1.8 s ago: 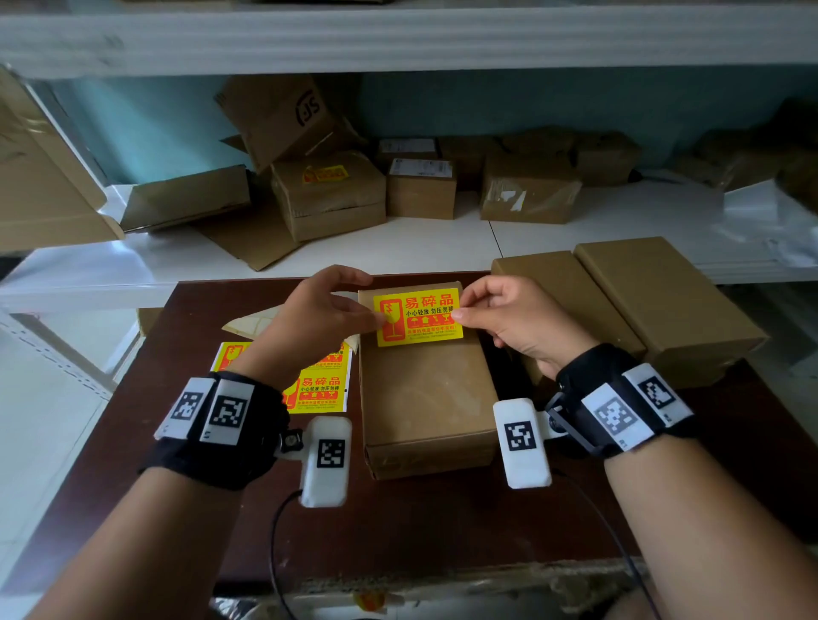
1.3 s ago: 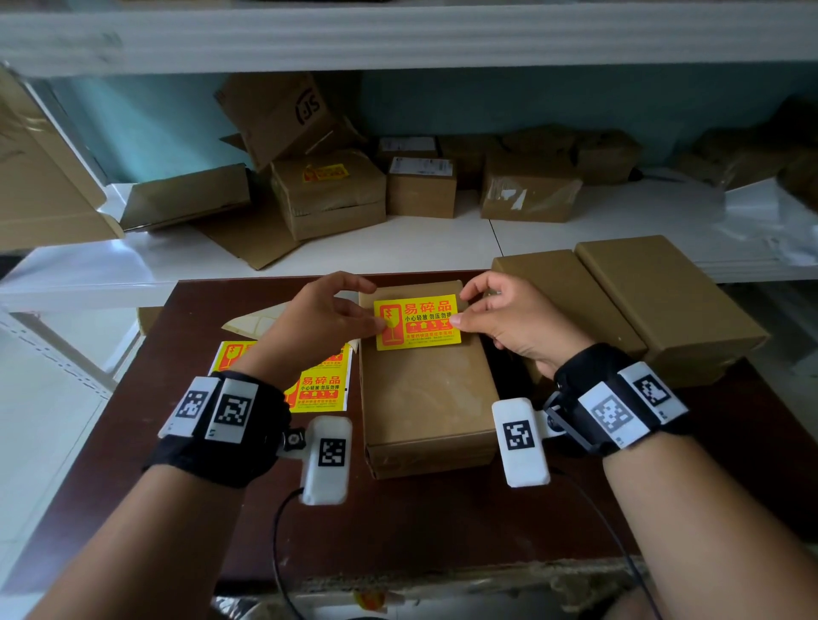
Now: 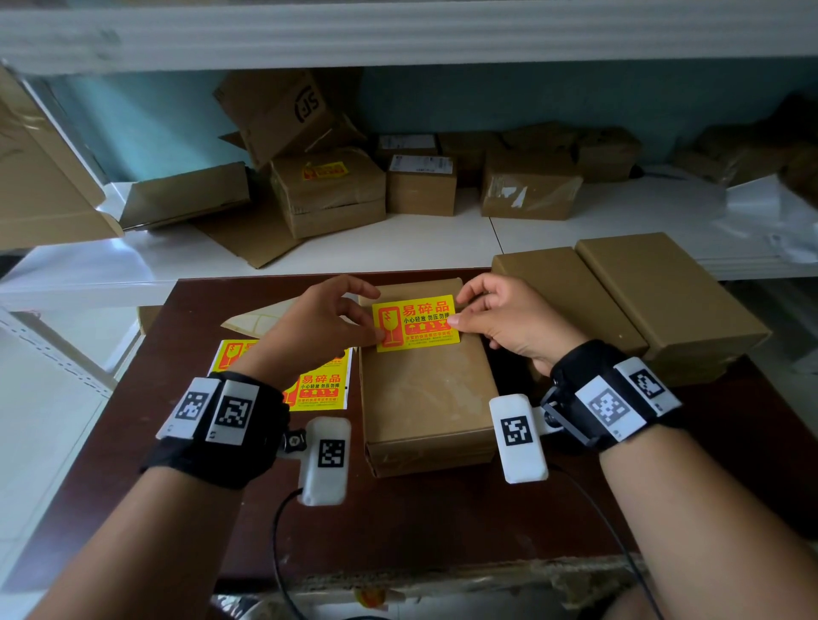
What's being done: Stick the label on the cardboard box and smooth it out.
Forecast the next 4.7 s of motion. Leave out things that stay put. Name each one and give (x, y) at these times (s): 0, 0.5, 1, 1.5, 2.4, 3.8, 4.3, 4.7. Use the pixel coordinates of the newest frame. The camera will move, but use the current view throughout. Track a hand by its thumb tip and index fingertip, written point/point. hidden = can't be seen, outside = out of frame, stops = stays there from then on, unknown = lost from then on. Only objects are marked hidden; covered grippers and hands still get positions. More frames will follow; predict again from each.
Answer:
yellow fragile label: (415, 323) (416, 324) (417, 324) (417, 327) (414, 305) (433, 258) (478, 273) (475, 272)
brown cardboard box: (426, 377) (426, 377) (426, 377) (426, 377) (418, 345) (430, 282) (460, 289) (457, 287)
left hand: (382, 334)/(383, 298) (384, 340)/(383, 293) (386, 341)/(355, 249) (383, 342)/(355, 262) (402, 303)/(386, 288) (413, 313)/(346, 213) (455, 334)/(379, 217) (451, 333)/(381, 212)
right hand: (448, 319)/(457, 304) (448, 319)/(456, 304) (447, 320)/(456, 306) (462, 309)/(470, 297) (463, 272)/(459, 282) (474, 274)/(487, 236) (431, 251)/(530, 209) (477, 229)/(530, 223)

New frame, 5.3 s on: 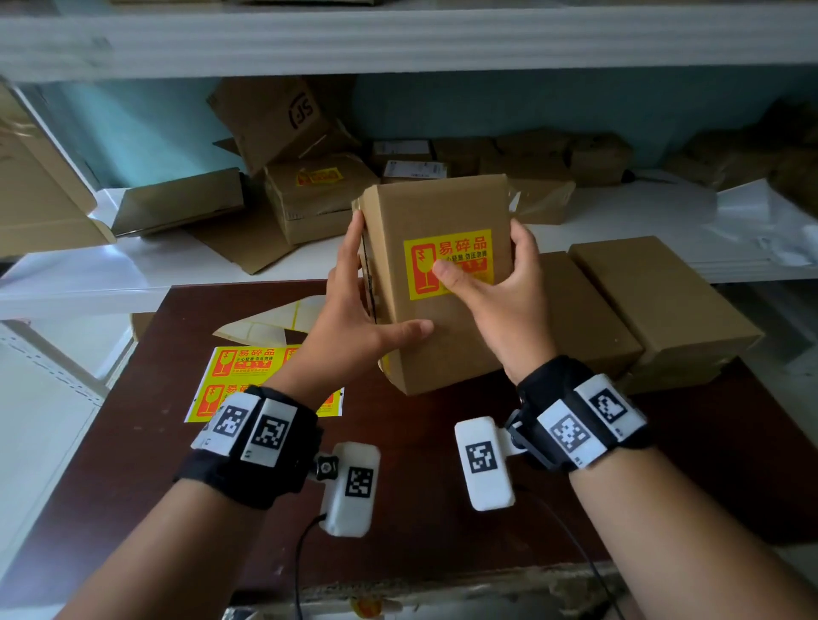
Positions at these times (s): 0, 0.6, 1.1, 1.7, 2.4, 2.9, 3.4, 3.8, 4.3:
yellow fragile label: (449, 263) (448, 269) (442, 270) (452, 275) (416, 268) (382, 272) (457, 284) (452, 283) (408, 287)
brown cardboard box: (438, 284) (438, 287) (434, 289) (440, 293) (420, 285) (386, 289) (448, 296) (443, 296) (411, 299)
left hand: (431, 323)/(355, 210) (423, 327)/(356, 206) (416, 326)/(353, 211) (426, 331)/(359, 214) (407, 292)/(360, 220) (363, 250)/(352, 237) (393, 264)/(377, 226) (397, 263)/(371, 229) (378, 260)/(353, 246)
right hand: (440, 258)/(498, 219) (469, 236)/(482, 228) (493, 226)/(485, 230) (438, 252)/(506, 226) (480, 235)/(477, 224) (430, 257)/(449, 225) (428, 262)/(501, 234) (456, 256)/(489, 246) (462, 259)/(461, 242)

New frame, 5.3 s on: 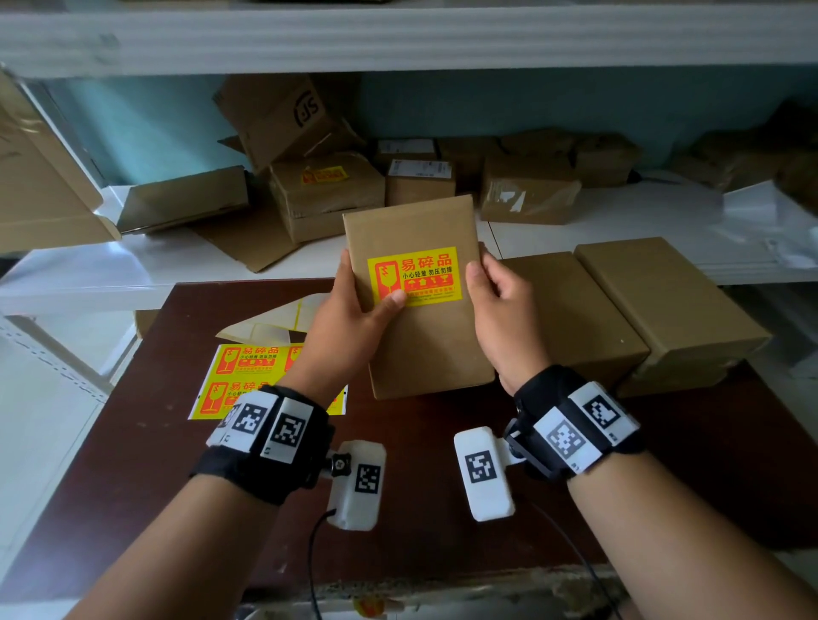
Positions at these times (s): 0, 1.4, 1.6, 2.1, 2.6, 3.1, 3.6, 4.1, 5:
yellow fragile label: (415, 277) (387, 260) (384, 255) (389, 257) (393, 249) (397, 251) (400, 251) (393, 254) (400, 259)
brown cardboard box: (419, 297) (394, 282) (392, 276) (402, 285) (408, 279) (412, 280) (415, 280) (408, 284) (415, 290)
left hand: (404, 290)/(378, 253) (366, 264)/(356, 246) (366, 258)/(319, 218) (409, 309)/(407, 250) (423, 307)/(418, 246) (420, 301)/(421, 245) (385, 283)/(391, 237) (408, 293)/(415, 244) (398, 300)/(403, 249)
right hand: (464, 257)/(470, 243) (419, 297)/(451, 221) (409, 328)/(460, 232) (414, 312)/(456, 248) (422, 302)/(463, 245) (425, 306)/(468, 245) (432, 302)/(473, 242) (420, 307)/(462, 247) (437, 311)/(464, 258)

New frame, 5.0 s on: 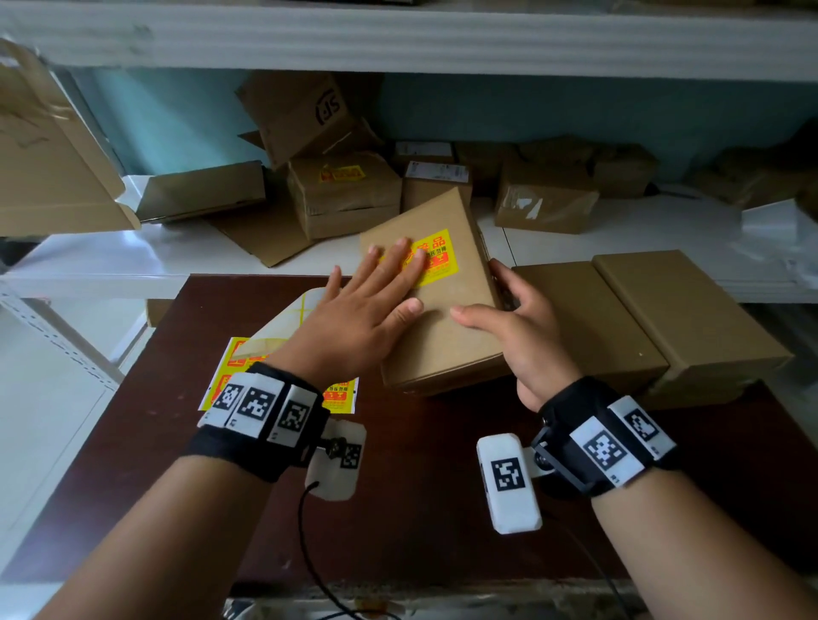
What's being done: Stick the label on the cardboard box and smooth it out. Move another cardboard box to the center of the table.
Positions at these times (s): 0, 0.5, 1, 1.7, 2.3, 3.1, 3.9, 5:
yellow fragile label: (419, 261) (408, 261) (397, 257) (434, 263) (431, 277) (429, 268) (431, 259) (418, 264)
brown cardboard box: (432, 293) (419, 293) (408, 291) (439, 305) (438, 321) (440, 311) (449, 302) (456, 423)
brown cardboard box: (589, 329) (589, 329) (589, 329) (589, 329) (589, 329) (589, 329) (577, 334) (632, 370)
left hand: (415, 302)/(422, 251) (439, 304)/(452, 253) (444, 288)/(451, 240) (410, 301)/(392, 301) (409, 306)/(391, 309) (424, 355)/(416, 284) (419, 343)/(402, 284) (577, 385)/(563, 340)
right hand: (454, 314)/(482, 263) (435, 304)/(472, 255) (433, 300)/(464, 252) (470, 298)/(474, 283) (462, 306)/(460, 301) (489, 282)/(506, 254) (559, 297)/(572, 264) (648, 346)/(667, 331)

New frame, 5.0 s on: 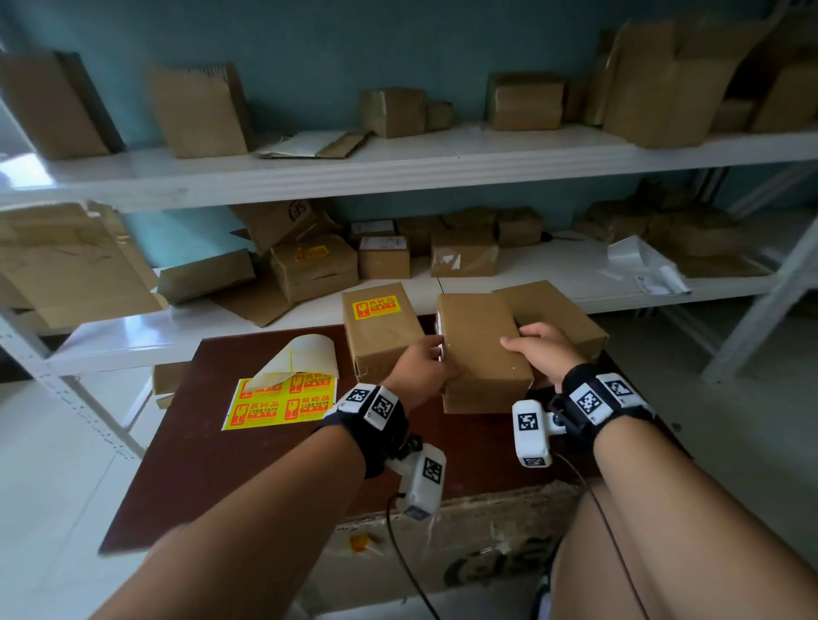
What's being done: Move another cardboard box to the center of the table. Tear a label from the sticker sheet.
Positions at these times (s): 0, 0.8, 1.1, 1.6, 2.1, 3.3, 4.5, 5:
brown cardboard box: (483, 350) (401, 430) (362, 429) (406, 411) (384, 416) (387, 426) stops
yellow sticker sheet: (281, 399) (281, 399) (281, 399) (281, 399) (281, 399) (312, 355) (398, 388) (395, 369)
white backing paper: (298, 358) (298, 358) (298, 358) (298, 358) (298, 358) (269, 355) (240, 373) (240, 373)
left hand: (459, 365)/(453, 342) (372, 417)/(359, 416) (338, 416)/(332, 419) (382, 395)/(376, 405) (337, 393)/(338, 405) (304, 375)/(302, 374) (341, 410)/(338, 416) (336, 376)/(341, 380)
right hand: (497, 338)/(517, 330) (421, 421)/(435, 400) (380, 420)/(401, 395) (422, 403)/(439, 381) (405, 392)/(420, 380) (394, 362)/(388, 364) (441, 389)/(433, 377) (439, 377)/(432, 364)

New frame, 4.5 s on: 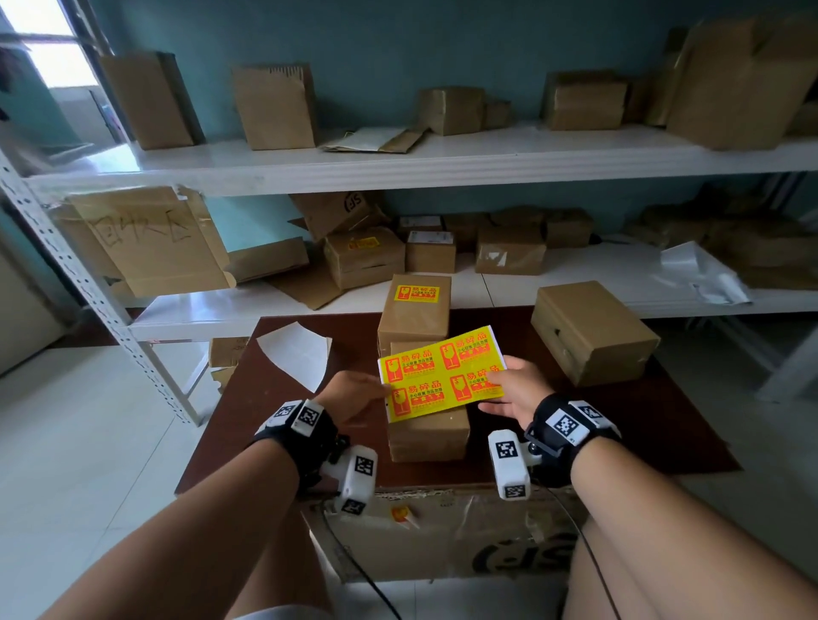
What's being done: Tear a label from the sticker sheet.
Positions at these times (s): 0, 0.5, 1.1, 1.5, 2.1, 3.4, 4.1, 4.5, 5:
yellow sticker sheet: (444, 373) (442, 355) (436, 339) (425, 350) (428, 318) (435, 321) stops
left hand: (392, 388)/(388, 394) (390, 356)/(394, 360) (393, 346)/(397, 349) (403, 342)/(413, 345) (413, 309)/(423, 314) (423, 308)/(430, 310) (425, 304)/(429, 316) stops
right hand: (488, 376)/(480, 365) (486, 364)/(480, 352) (472, 322)/(497, 291) (415, 342)/(412, 337) (421, 309)/(422, 302) (426, 303)/(431, 302) (428, 309)/(431, 303) (426, 308)/(430, 309) (431, 305)/(430, 309)

